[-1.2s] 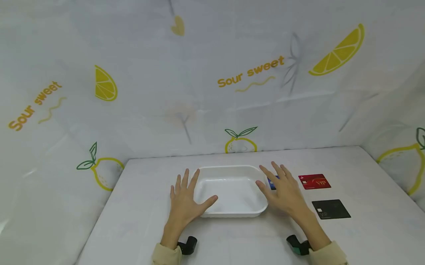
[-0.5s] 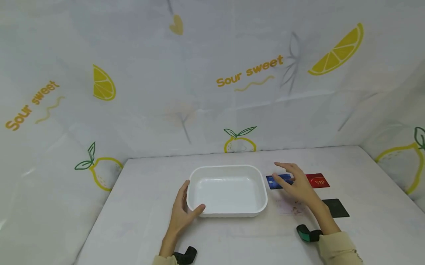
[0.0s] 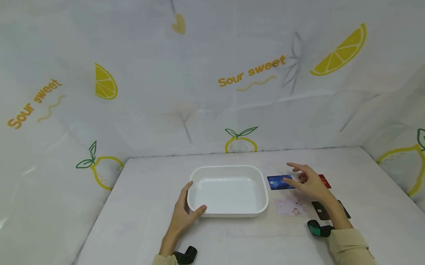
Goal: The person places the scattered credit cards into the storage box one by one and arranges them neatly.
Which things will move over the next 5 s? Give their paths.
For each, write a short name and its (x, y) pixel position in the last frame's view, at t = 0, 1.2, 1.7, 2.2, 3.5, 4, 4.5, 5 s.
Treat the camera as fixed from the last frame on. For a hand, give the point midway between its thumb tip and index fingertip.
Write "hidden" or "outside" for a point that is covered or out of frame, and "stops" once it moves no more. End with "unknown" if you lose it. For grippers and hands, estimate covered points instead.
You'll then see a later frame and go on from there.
blue VIP card: (281, 182) (281, 182) (281, 181) (282, 180) (280, 176) (273, 174) (264, 174) (252, 174)
right hand: (291, 174) (291, 183) (291, 183) (290, 183) (288, 179) (282, 177) (272, 177) (261, 177)

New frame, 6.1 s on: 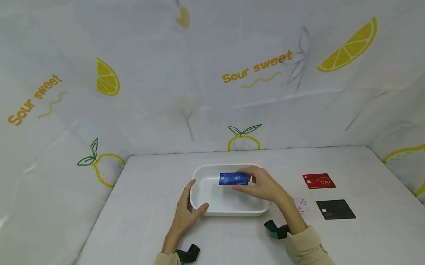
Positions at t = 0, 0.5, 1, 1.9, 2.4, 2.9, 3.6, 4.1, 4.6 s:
blue VIP card: (233, 179) (223, 182) (214, 184) stops
right hand: (240, 182) (230, 185) (221, 187) (221, 189) (221, 187) (221, 187) (222, 188) (222, 187) (220, 184)

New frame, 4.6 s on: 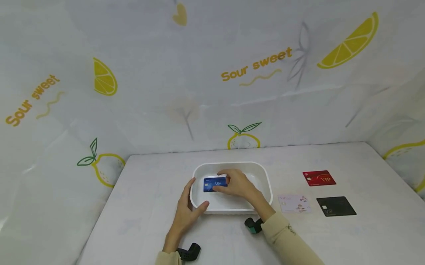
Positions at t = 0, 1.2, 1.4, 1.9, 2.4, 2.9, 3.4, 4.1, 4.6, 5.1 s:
right hand: (220, 183) (230, 193) (232, 193) (243, 197) (251, 198) (264, 197) (279, 198) (300, 204) (307, 206) (307, 207)

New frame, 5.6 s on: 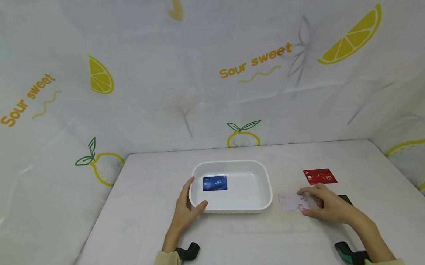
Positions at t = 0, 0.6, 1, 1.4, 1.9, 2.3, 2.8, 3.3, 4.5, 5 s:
pale pink patterned card: (294, 202) (296, 202) (294, 203) (294, 204) (296, 199) (298, 195) (295, 189) (286, 185) (255, 178) (247, 179)
right hand: (306, 206) (306, 205) (304, 206) (303, 208) (305, 203) (308, 199) (306, 194) (295, 191) (265, 182) (256, 181)

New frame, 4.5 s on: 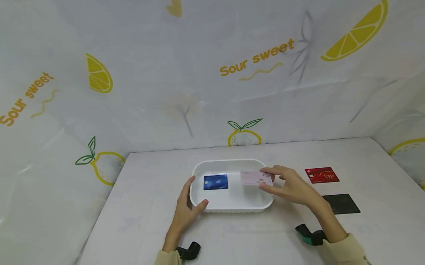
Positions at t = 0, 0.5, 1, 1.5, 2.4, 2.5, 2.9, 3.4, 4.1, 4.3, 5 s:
pale pink patterned card: (256, 178) (248, 178) (246, 180) stops
right hand: (266, 181) (257, 180) (254, 182) (251, 183) (253, 182) (253, 182) (254, 181) (253, 182) (254, 176) (257, 173) (273, 168)

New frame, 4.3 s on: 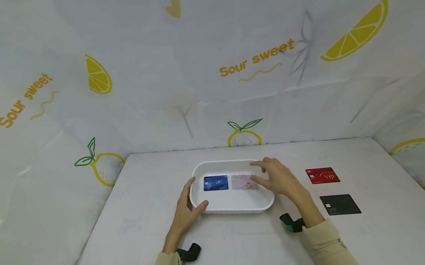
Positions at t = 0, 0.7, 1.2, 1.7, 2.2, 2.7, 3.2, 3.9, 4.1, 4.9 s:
right hand: (257, 174) (273, 169) (286, 170) (297, 173) (306, 175) (316, 177) (330, 177) stops

